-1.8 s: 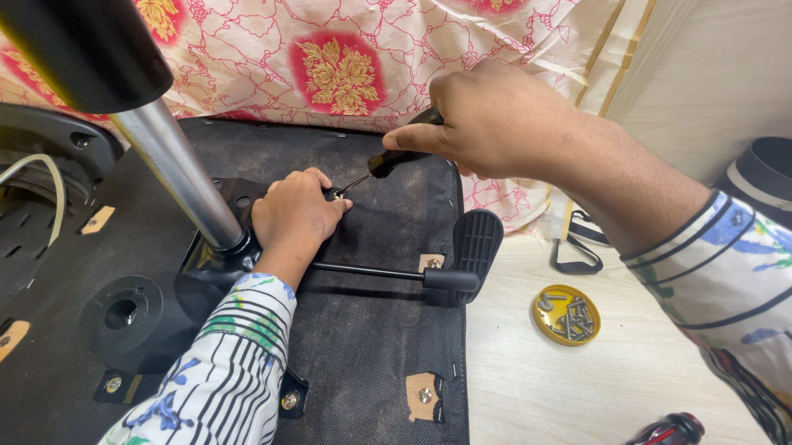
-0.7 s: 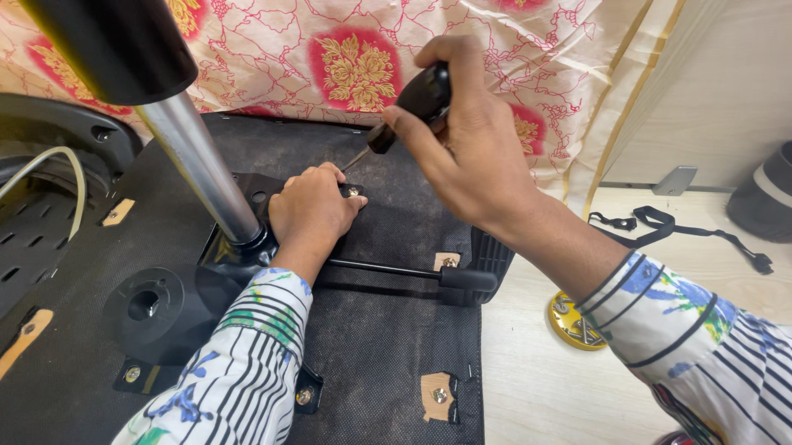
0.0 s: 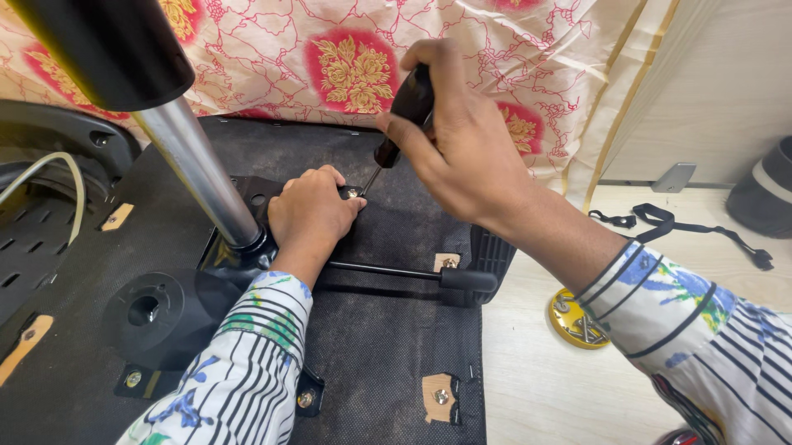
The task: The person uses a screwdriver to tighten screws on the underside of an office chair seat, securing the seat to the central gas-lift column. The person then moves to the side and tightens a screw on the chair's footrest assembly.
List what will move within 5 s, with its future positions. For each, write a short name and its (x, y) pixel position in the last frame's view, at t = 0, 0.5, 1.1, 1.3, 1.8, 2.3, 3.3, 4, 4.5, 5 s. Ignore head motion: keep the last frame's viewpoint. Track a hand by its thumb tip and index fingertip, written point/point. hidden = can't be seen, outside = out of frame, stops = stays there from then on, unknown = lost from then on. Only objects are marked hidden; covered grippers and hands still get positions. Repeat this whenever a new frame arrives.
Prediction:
black-handled screwdriver: (398, 131) (395, 134) (394, 137) (392, 137) (378, 135) (357, 126) (349, 120) (357, 122) (368, 124) (351, 124)
left hand: (362, 205)/(339, 185) (363, 205)/(343, 188) (363, 206)/(349, 195) (363, 206)/(349, 195) (363, 204)/(348, 196) (365, 203)/(350, 198) (363, 207)/(337, 178) (362, 207)/(338, 180) (363, 206)/(339, 180) (363, 207)/(342, 186)
right hand: (387, 117)/(417, 67) (387, 123)/(417, 68) (383, 126)/(416, 72) (381, 127)/(412, 72) (364, 127)/(390, 71) (340, 101)/(352, 5) (336, 86)/(319, 45) (355, 82)/(333, 56) (353, 85)/(386, 52) (348, 100)/(335, 56)

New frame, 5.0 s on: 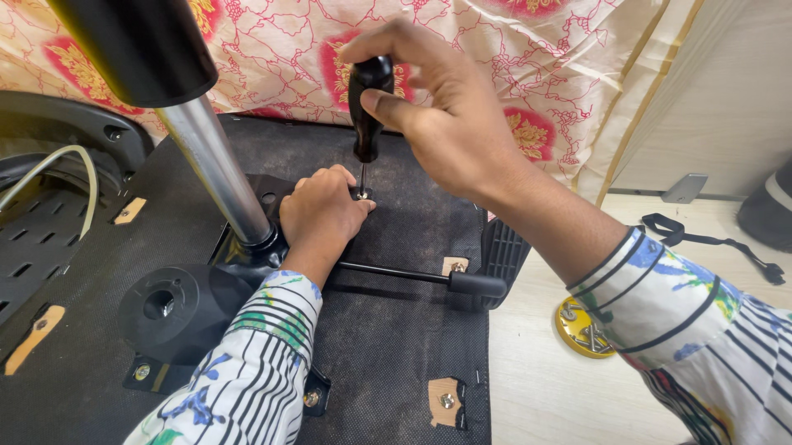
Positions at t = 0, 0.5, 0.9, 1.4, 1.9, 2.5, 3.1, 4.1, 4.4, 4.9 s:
right hand: (366, 101)/(354, 57) (364, 81)/(339, 36) (363, 95)/(350, 38) (357, 90)/(348, 35) (357, 79)/(340, 34) (394, 79)/(338, 53) (382, 93)/(354, 65) (365, 86)/(351, 46) (375, 80)/(345, 33) (372, 66)/(357, 5)

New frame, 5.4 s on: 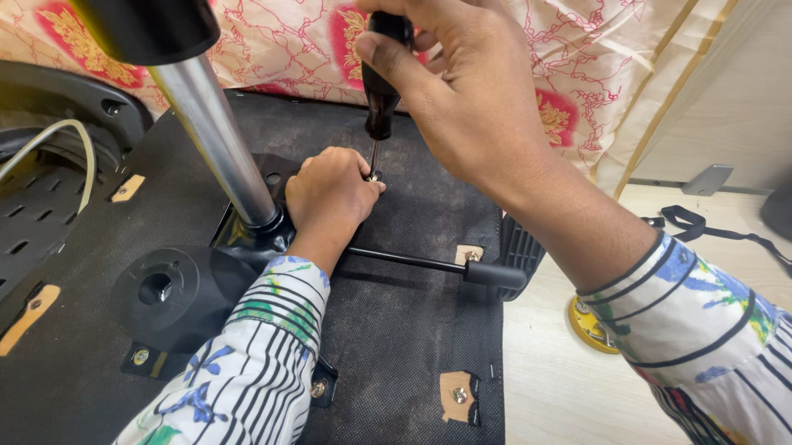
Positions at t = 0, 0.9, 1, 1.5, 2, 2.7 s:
right hand: (369, 43)/(370, 5) (419, 51)/(406, 20) (406, 57)/(400, 17) (411, 73)/(373, 21) (413, 64)/(409, 18) (420, 48)/outside

